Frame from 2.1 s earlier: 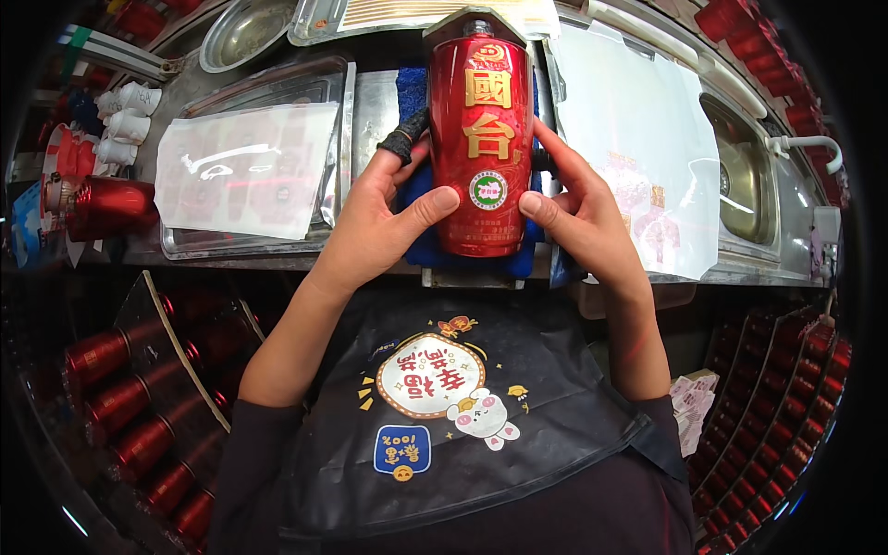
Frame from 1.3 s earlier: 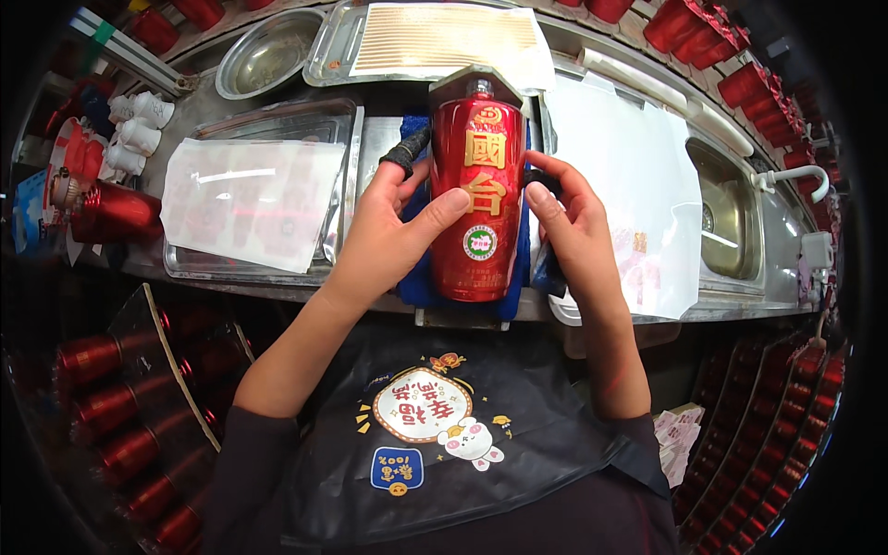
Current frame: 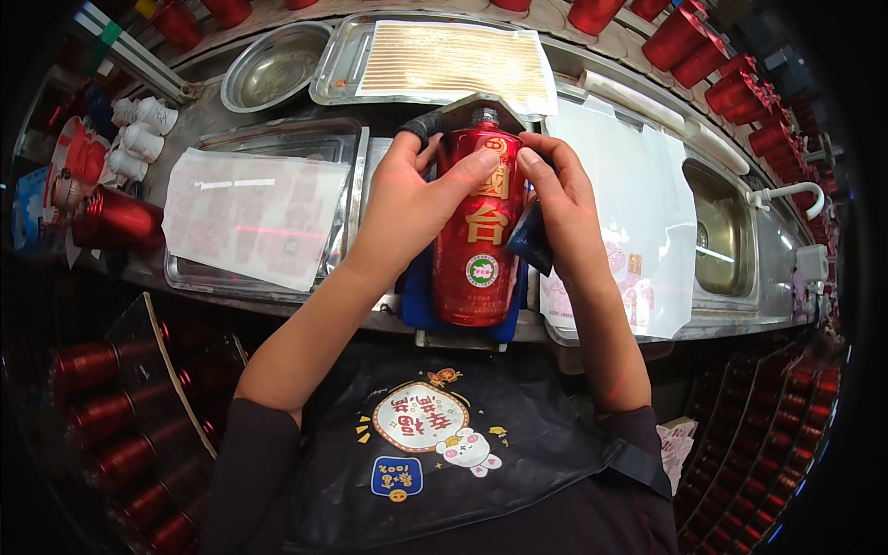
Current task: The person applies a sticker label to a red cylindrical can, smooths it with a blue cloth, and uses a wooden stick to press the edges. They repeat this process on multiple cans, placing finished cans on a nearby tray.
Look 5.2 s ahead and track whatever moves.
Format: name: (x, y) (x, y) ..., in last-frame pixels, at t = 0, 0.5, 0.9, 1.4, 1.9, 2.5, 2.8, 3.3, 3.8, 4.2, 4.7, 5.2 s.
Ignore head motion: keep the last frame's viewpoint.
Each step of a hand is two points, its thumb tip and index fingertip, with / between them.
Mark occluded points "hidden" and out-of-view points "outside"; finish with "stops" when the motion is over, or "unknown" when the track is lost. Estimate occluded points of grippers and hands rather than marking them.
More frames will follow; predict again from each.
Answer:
dark blue squeegee: (529, 239) (562, 215) (525, 173) (562, 171) (560, 168) (566, 167) (500, 163) (503, 214) (515, 301) (558, 209) (554, 212) (557, 269)
left hand: (492, 156)/(458, 140) (496, 155)/(456, 135) (483, 201)/(448, 157) (497, 203)/(475, 182) (496, 172)/(468, 167) (500, 199)/(470, 196) (415, 247)/(415, 194) (423, 236)/(427, 195) (464, 242)/(446, 186) (478, 214)/(454, 167) (482, 245)/(480, 204) (481, 303)/(481, 274)
right hand: (514, 153)/(516, 139) (573, 149)/(554, 145) (517, 167)/(530, 141) (554, 158)/(571, 137) (552, 153)/(567, 133) (555, 152)/(570, 129) (503, 197)/(491, 181) (506, 238)/(495, 231) (498, 307)/(516, 286) (554, 185)/(565, 183) (551, 192)/(568, 192) (562, 248)/(576, 242)

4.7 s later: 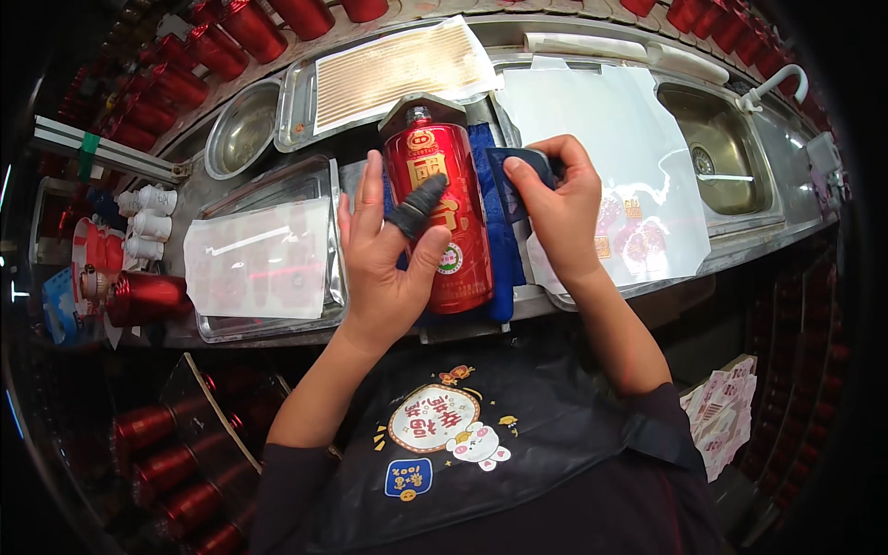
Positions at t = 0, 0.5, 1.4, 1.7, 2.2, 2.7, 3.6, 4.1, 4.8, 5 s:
dark blue squeegee: (518, 179) (532, 234) (464, 299) (526, 249) (482, 247) (443, 306) (510, 260) (481, 272) (409, 193) (440, 176)
left hand: (447, 232)/(438, 195) (468, 288)/(463, 260) (465, 289)/(417, 215) (462, 293)/(441, 230) (463, 288)/(399, 213) (474, 287)/(384, 217) (430, 249)/(400, 198) (432, 230)/(413, 189) (396, 241)/(399, 203) (415, 283)/(377, 218)
right hand: (507, 160)/(525, 155) (529, 212)/(545, 201) (461, 301)/(453, 280) (504, 253)/(520, 235) (467, 262)/(474, 237) (465, 320)/(437, 312) (500, 262)/(502, 247) (473, 285)/(469, 263) (404, 200)/(404, 183) (439, 185)/(431, 177)

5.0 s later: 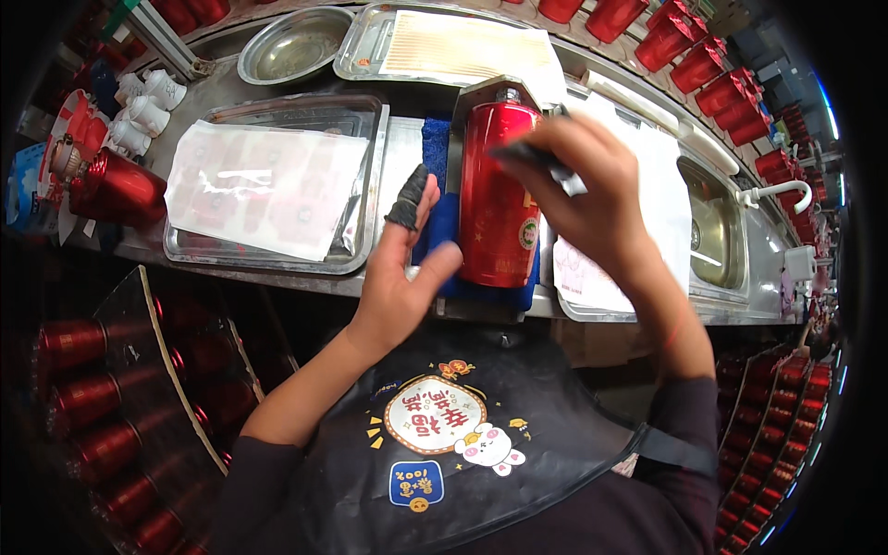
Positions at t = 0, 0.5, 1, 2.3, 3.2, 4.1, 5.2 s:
dark blue squeegee: (527, 157) (560, 208) (572, 239) (562, 220) (552, 249) (516, 218) (560, 258)
left hand: (447, 253)/(425, 177) (496, 289)/(477, 176) (499, 232)/(495, 176) (498, 161)/(487, 145) (486, 201)/(495, 175) (426, 202)/(438, 204) (468, 277)/(462, 200)
right hand: (520, 165)/(522, 154) (539, 211)/(551, 196) (558, 235)/(570, 227) (558, 210)/(567, 207) (538, 242)/(547, 233) (517, 248)/(516, 226) (559, 255)/(565, 255)

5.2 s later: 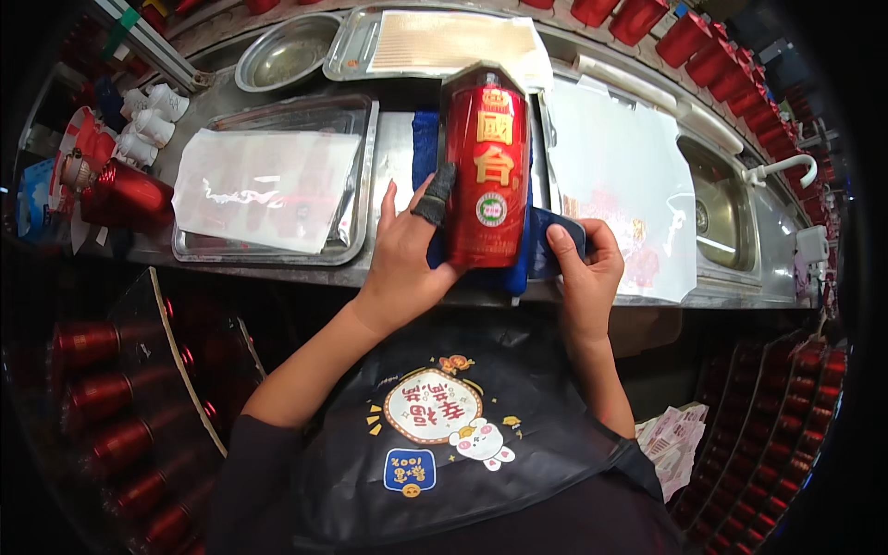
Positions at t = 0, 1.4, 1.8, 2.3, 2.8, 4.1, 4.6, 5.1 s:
dark blue squeegee: (555, 239) (549, 93) (652, 251) (607, 287) (561, 318) (533, 318) (554, 317) (553, 330)
thin gold strip: hidden (489, 48) (532, 152) (517, 291) (495, 255) (489, 258) (497, 256) (496, 256)
left hand: (465, 262)/(453, 186) outside/(460, 12) (446, 125)/(455, 95) (493, 293)/(521, 246) (454, 252)/(446, 215) (455, 283)/(460, 250) (451, 282)/(455, 266) (466, 263)/(459, 260)
right hand: (554, 236)/(561, 236) (529, 38)/(536, 43) (638, 174)/(623, 191) (528, 300)/(523, 291) (531, 254)/(533, 262) (502, 254)/(522, 260) (521, 253)/(527, 260) (518, 263)/(523, 265)

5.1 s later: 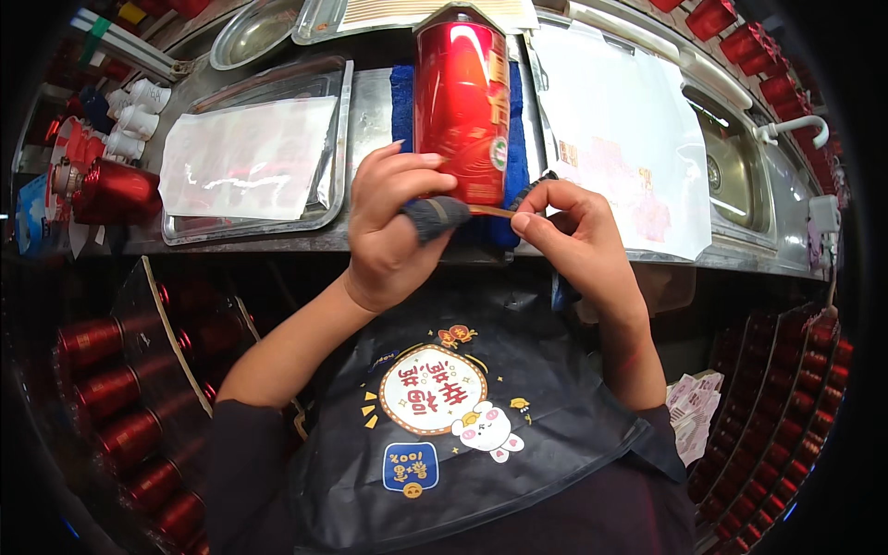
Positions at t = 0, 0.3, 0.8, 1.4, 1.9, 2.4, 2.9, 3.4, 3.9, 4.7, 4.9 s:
dark blue squeegee: (559, 293) (567, 285) (573, 290) (571, 288) (574, 285) (578, 283) (564, 279) (563, 283) (540, 285) (475, 294) (484, 294)
thin gold strip: (490, 211) (514, 213) (496, 215) (493, 216) (482, 214) (491, 214) (488, 213) (512, 212) (482, 216) (485, 214) (493, 214)
left hand: (457, 220)/(447, 216) (476, 226)/(462, 223) (451, 223)/(455, 213) (450, 218)/(453, 209) (455, 245)/(438, 207) (438, 241)/(430, 223) (456, 217)/(454, 203) (481, 220)/(475, 215) (447, 222)/(450, 211) (440, 221)/(436, 195) (436, 221)/(445, 195)
right hand: (516, 218)/(522, 221) (524, 217)/(531, 221) (531, 213)/(539, 220) (532, 215)/(537, 223) (534, 212)/(540, 222) (540, 213)/(546, 222) (517, 211)/(525, 217) (518, 211)/(523, 218) (502, 214)/(511, 221) (468, 212)/(511, 193) (475, 213)/(510, 191)

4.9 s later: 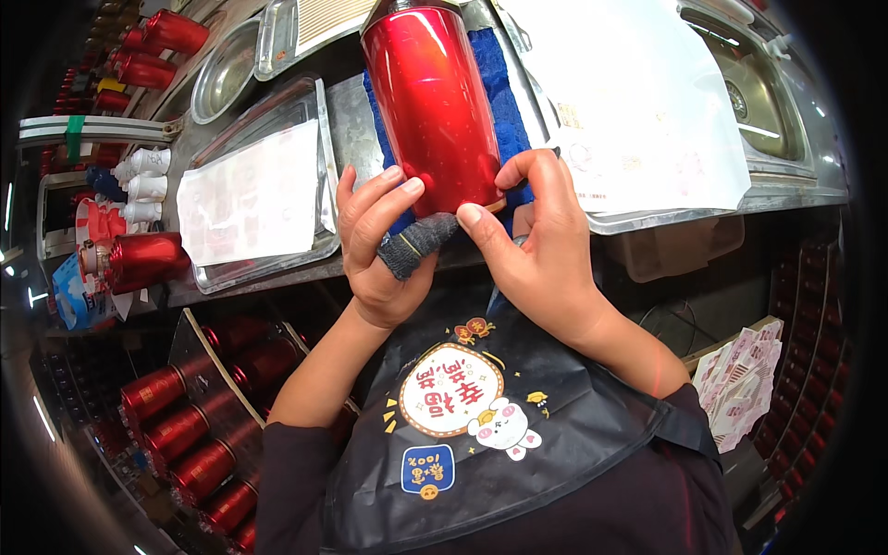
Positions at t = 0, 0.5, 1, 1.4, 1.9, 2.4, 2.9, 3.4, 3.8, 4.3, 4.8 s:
red bottle with gold lettering: (433, 108) (431, 107) (430, 105) (435, 110) (434, 105) (435, 114) (435, 115) (446, 121) (445, 115) (416, 108) (441, 116)
dark blue squeegee: (495, 297) (501, 295) (548, 285) (534, 292) (643, 230) (700, 192) (658, 74) (647, 44) (686, 61) (702, 135) (541, 96)
thin gold strip: (491, 208) (493, 204) (479, 209) (468, 212) (481, 208) (469, 222) (473, 229) (474, 236) (477, 228) (452, 223) (475, 226)
translucent pink decal with gold square: (678, 164) (678, 164) (678, 164) (678, 164) (678, 164) (678, 145) (619, 29) (620, 30) (617, 9) (472, 123) (433, 108)
left hand: (438, 224)/(431, 202) (433, 224)/(441, 206) (469, 224)/(468, 203) (457, 203)/(437, 135) (459, 201)/(447, 131) (465, 218)/(451, 135) (478, 228)/(461, 145) (482, 230)/(448, 146) (491, 218)/(448, 134) (422, 244)/(366, 106) (452, 151)/(384, 92)
right hand: (470, 212)/(504, 178) (479, 205)/(499, 181) (547, 204)/(533, 189) (527, 221)/(514, 207) (465, 257)/(440, 240) (675, 143)/(678, 113) (623, 37)/(606, 15) (615, 11)/(622, 9) outside (509, 40)/(512, 29) (465, 34)/(462, 16)

